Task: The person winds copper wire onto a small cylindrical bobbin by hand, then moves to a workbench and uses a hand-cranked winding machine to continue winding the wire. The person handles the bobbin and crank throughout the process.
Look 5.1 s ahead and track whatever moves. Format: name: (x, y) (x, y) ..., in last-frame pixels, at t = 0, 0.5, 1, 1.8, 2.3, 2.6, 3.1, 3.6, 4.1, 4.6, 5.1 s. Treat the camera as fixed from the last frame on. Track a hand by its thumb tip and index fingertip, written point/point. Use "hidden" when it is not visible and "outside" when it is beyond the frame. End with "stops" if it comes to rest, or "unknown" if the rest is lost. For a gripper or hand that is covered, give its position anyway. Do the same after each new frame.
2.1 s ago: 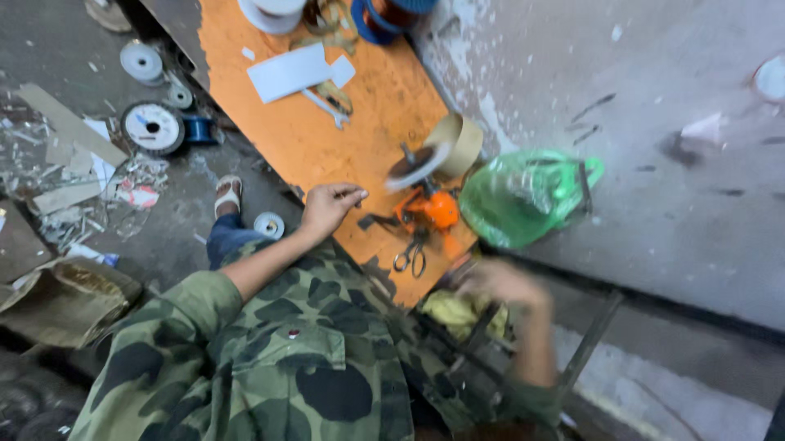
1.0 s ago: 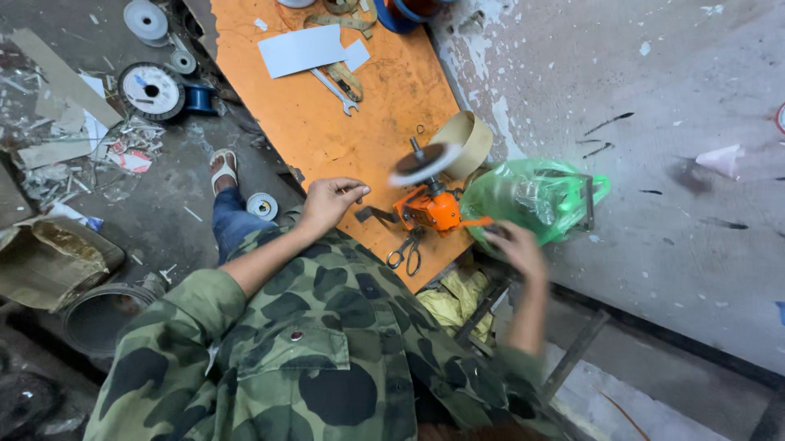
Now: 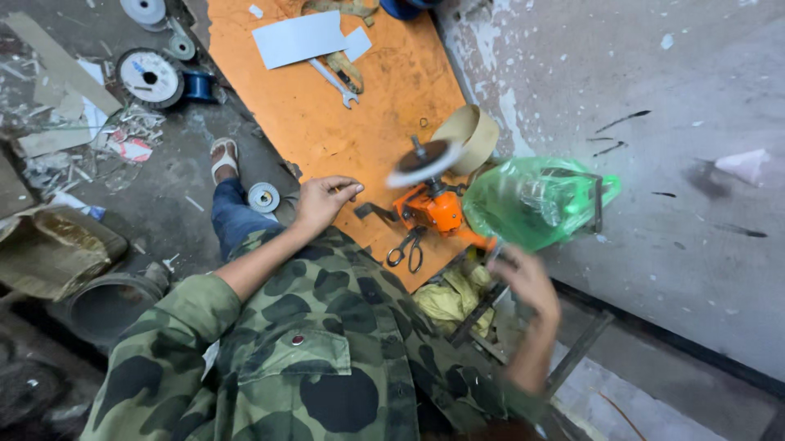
orange winding machine crank handle: (480, 243) (426, 234) (440, 257) (479, 231) (422, 235) (452, 231) (443, 252) (464, 220) (432, 251) (475, 220) (420, 244)
right hand: (461, 270)/(458, 251) (435, 255)/(433, 244) (448, 288)/(442, 273) (472, 257)/(473, 237) (443, 257)/(444, 255) (459, 253)/(457, 248) (451, 286)/(446, 285) (457, 248)/(455, 242) (445, 280)/(441, 271) (472, 250)/(468, 244) (439, 267)/(437, 264)

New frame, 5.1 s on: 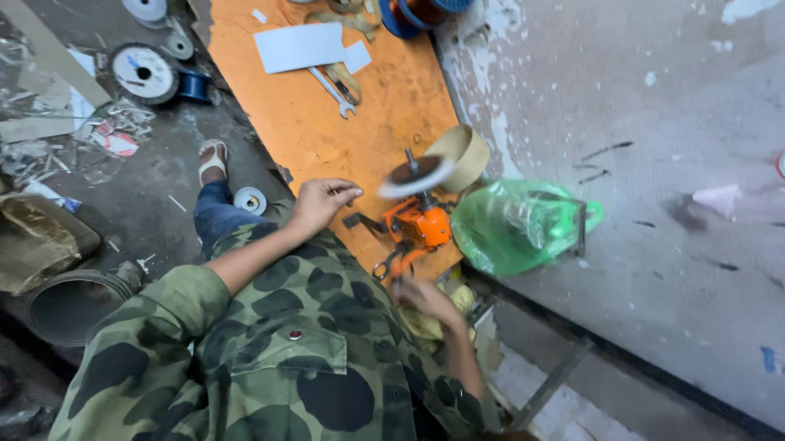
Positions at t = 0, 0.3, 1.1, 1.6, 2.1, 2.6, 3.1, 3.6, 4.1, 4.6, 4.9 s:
orange winding machine crank handle: (406, 261) (410, 252) (413, 267) (465, 242) (403, 256) (449, 262) (439, 246) (422, 266) (459, 233) (403, 256) (413, 251)
right hand: (423, 285)/(422, 282) (427, 271)/(424, 270) (422, 291)/(417, 286) (458, 269)/(456, 256) (419, 279)/(416, 270) (451, 286)/(443, 280) (442, 259)/(443, 252) (429, 298)/(418, 283) (449, 258)/(449, 246) (416, 285)/(412, 274) (423, 272)/(421, 258)

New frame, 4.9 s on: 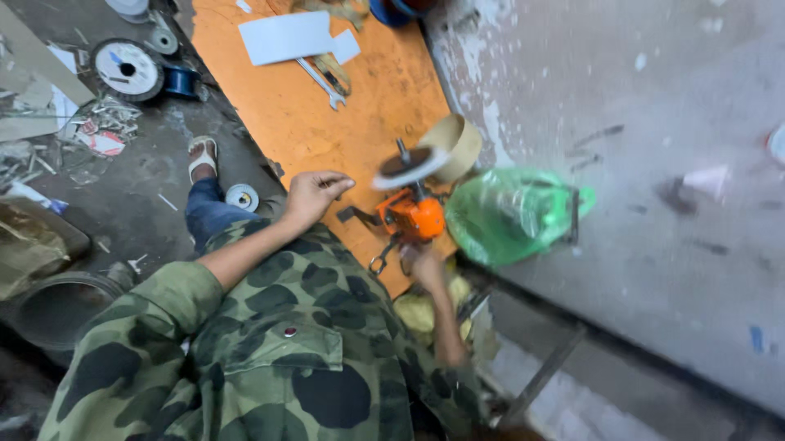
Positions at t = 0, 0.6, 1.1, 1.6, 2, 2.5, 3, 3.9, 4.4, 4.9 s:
orange winding machine crank handle: (410, 245) (461, 234) (403, 242) (428, 255) (451, 245) (423, 239) (424, 252) (404, 238) (451, 247) (411, 235)
right hand: (421, 266)/(418, 252) (452, 261)/(450, 249) (417, 263)/(414, 255) (430, 282)/(424, 274) (443, 266)/(440, 263) (427, 258)/(425, 251) (435, 274)/(430, 270) (417, 260)/(414, 250) (447, 271)/(437, 261) (426, 250)/(424, 239)

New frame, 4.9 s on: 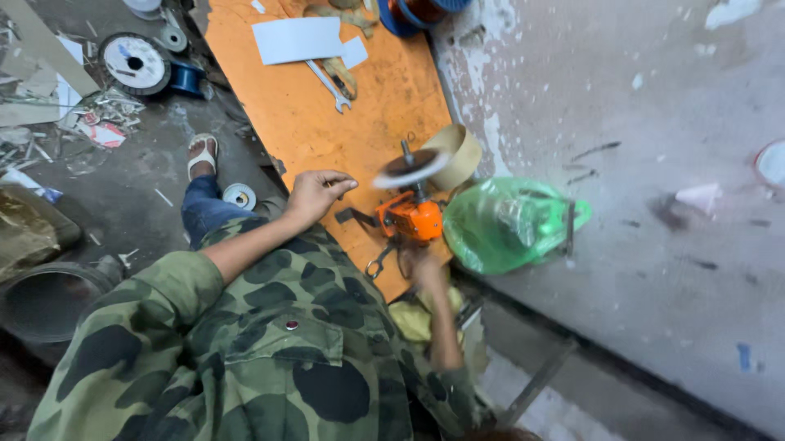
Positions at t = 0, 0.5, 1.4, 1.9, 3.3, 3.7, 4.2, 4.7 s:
orange winding machine crank handle: (410, 247) (443, 266) (396, 249) (439, 264) (427, 260) (451, 253) (417, 244) (417, 264)
right hand: (424, 263)/(422, 251) (437, 282)/(433, 273) (414, 269)/(411, 264) (439, 285)/(432, 280) (426, 287)/(418, 275) (446, 280)/(436, 273) (425, 261)/(422, 255) (424, 288)/(420, 277)

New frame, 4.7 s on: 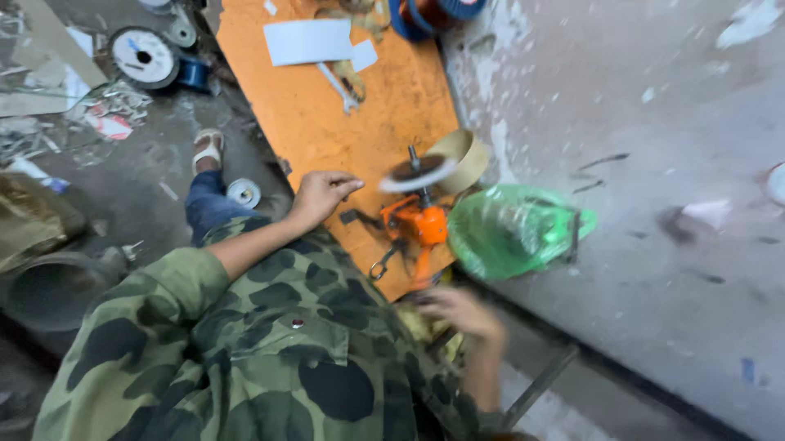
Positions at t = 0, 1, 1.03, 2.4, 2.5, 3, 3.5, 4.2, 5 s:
orange winding machine crank handle: (422, 271) (399, 258) (406, 265) (397, 253) (427, 265) (449, 234) (406, 260) (407, 257) (456, 253)
right hand: (428, 295)/(424, 284) (413, 290)/(407, 278) (420, 298)/(412, 286) (410, 279)/(407, 270) (431, 292)/(424, 282) (442, 260)/(441, 260) (411, 292)/(405, 283) (412, 291)/(407, 285) (446, 274)/(440, 264)

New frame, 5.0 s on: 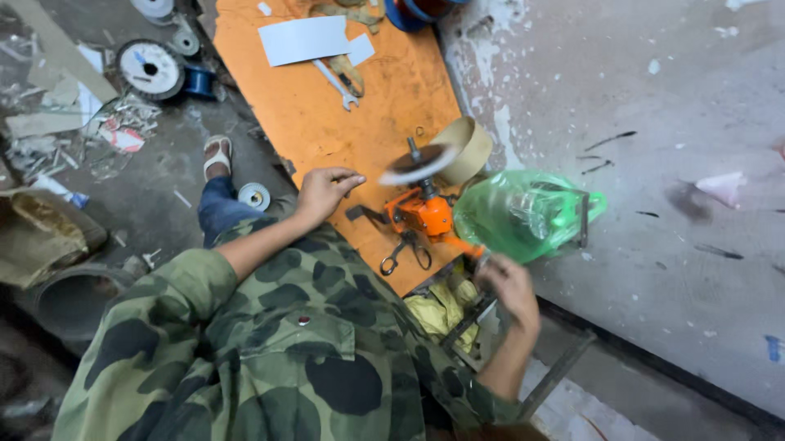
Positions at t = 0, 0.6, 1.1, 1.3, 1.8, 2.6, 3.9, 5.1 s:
orange winding machine crank handle: (467, 247) (419, 256) (470, 231) (414, 252) (469, 230) (448, 230) (427, 260) (469, 225)
right hand: (458, 269)/(451, 260) (428, 288)/(419, 281) (463, 253)/(461, 250) (419, 280)/(413, 274) (459, 256)/(451, 246) (442, 242)/(446, 246) (431, 289)/(425, 280) (473, 237)/(479, 227)

